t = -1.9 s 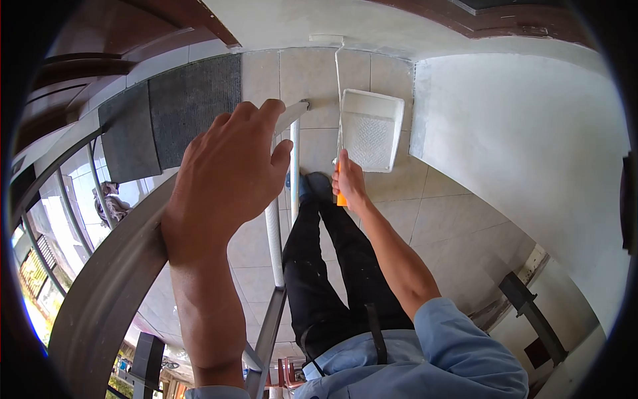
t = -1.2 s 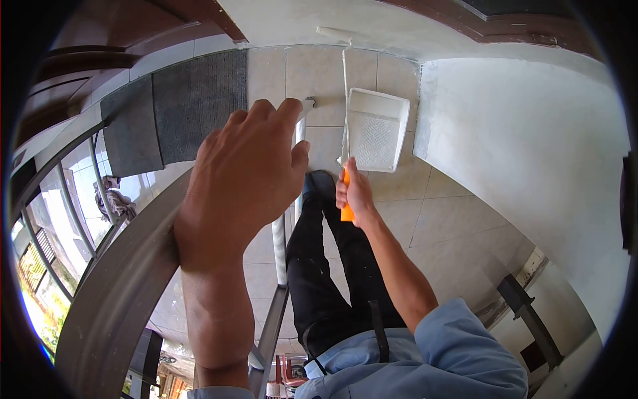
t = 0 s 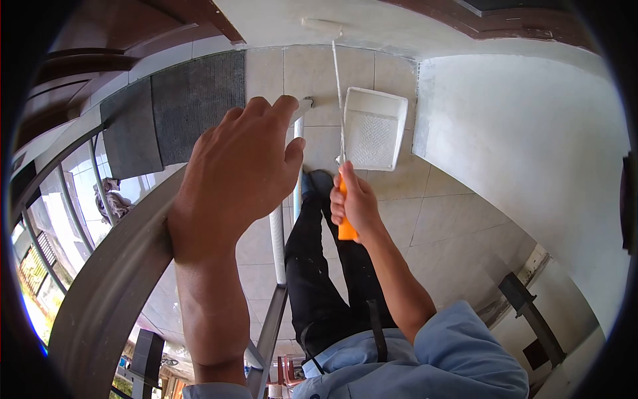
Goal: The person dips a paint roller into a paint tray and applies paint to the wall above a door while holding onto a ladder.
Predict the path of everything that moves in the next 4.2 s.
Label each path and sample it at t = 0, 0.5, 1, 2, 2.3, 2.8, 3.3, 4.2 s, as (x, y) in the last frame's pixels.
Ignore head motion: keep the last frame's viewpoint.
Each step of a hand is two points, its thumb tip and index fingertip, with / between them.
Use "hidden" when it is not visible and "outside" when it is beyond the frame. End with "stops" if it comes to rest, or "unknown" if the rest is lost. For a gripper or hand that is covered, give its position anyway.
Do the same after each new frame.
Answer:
long paint roller with orange handle: (342, 130) (354, 137) (344, 127) (333, 119) (331, 119) (344, 119) (352, 118) (354, 120)
right hand: (348, 162)/(338, 187) (365, 177)/(350, 204) (351, 162)/(344, 187) (332, 149)/(334, 168) (331, 149)/(332, 168) (350, 155)/(346, 175) (360, 152)/(354, 171) (361, 152)/(352, 170)

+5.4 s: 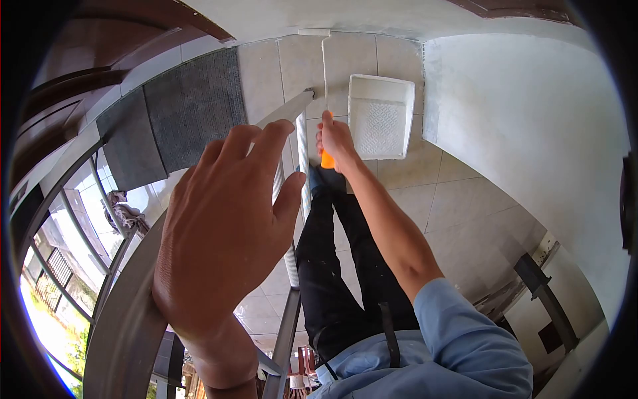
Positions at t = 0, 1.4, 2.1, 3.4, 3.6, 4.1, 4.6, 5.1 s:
long paint roller with orange handle: (326, 98) (325, 101) (335, 95) (343, 103) (346, 99) (354, 104) (362, 107) (375, 113)
right hand: (323, 110)/(317, 129) (317, 136)/(320, 141) (331, 111)/(329, 125) (342, 127)/(337, 143) (347, 121)/(345, 137) (354, 137)/(356, 151) (360, 148)/(364, 160) (373, 163)/(380, 174)

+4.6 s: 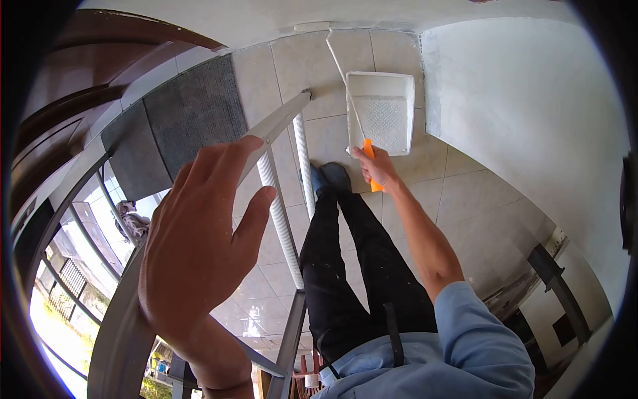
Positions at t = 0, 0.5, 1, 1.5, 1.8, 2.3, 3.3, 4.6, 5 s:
long paint roller with orange handle: (354, 106) (368, 112) (361, 116) (361, 121) (362, 114) (399, 124) (402, 156) stops
left hand: (260, 189)/(252, 147) (262, 189)/(254, 145) (263, 191)/(252, 145) (263, 194)/(254, 148) (266, 194)/(257, 148) (266, 195)/(256, 149) (267, 193)/(257, 147) (277, 195)/(259, 146) (275, 195)/(258, 146)
right hand: (354, 148)/(360, 160) (369, 163)/(377, 174) (358, 170)/(365, 181) (356, 180)/(363, 192) (358, 169)/(366, 181) (397, 212)/(406, 221) (411, 206)/(411, 221) (407, 185)/(404, 199) (410, 187)/(408, 201)

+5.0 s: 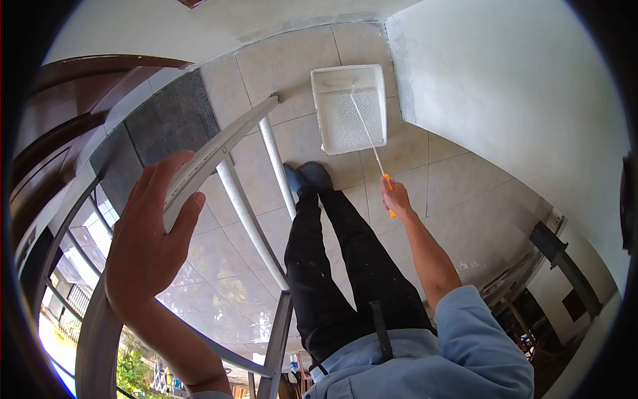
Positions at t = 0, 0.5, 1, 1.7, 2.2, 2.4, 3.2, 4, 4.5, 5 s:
long paint roller with orange handle: (372, 145) (380, 177) (375, 145) (375, 147) (381, 167) (377, 155) (382, 161) (382, 146) (374, 152) (382, 153)
right hand: (382, 178)/(383, 192) (391, 215)/(390, 226) (385, 181)/(384, 194) (385, 180)/(386, 195) (394, 206)/(397, 214) (389, 195)/(390, 203) (397, 201)/(399, 210) (406, 197)/(412, 190) (402, 200)/(404, 192) (393, 192)/(387, 198)

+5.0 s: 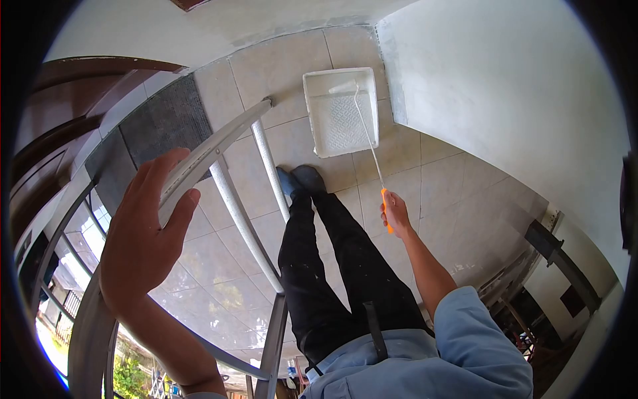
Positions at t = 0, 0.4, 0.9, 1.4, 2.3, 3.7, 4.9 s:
long paint roller with orange handle: (374, 154) (373, 162) (370, 169) (367, 173) (228, 121) (229, 145) (218, 124)
left hand: (190, 196)/(182, 155) (191, 194)/(181, 155) (185, 193)/(177, 157) (188, 196)/(181, 156) (173, 193)/(167, 172) (164, 187)/(162, 175) (165, 188)/(163, 175)
right hand: (385, 192)/(379, 198) (384, 193)/(378, 203) (379, 201)/(372, 212) (378, 207)/(370, 217) (243, 142)/(245, 167) (278, 220)/(276, 252) (243, 147)/(248, 171)

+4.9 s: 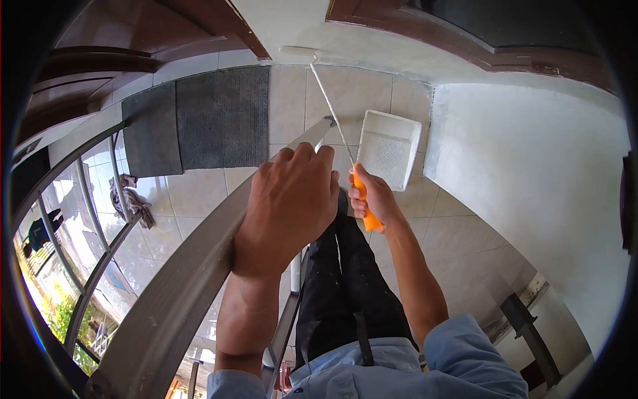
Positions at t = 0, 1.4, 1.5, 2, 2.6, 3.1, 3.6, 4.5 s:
long paint roller with orange handle: (342, 138) (393, 162) (393, 169) (368, 165) (354, 157) (324, 125) (347, 138) (360, 174)
aluminium stepladder: (209, 247) (103, 293) (102, 310) (162, 340) (216, 351) (246, 333) (263, 310) (263, 310)
left hand: (329, 174)/(321, 162) (256, 334)/(250, 326) (248, 344)/(242, 336) (229, 370)/(224, 367) (251, 358)/(247, 357) (251, 356)/(244, 351) (268, 355)/(241, 346) (269, 333)/(256, 323)
right hand: (358, 164)/(351, 182) (404, 178)/(398, 198) (403, 181)/(397, 201) (379, 182)/(374, 200) (365, 173)/(363, 192) (328, 137)/(325, 154) (360, 166)/(353, 184) (365, 207)/(351, 224)

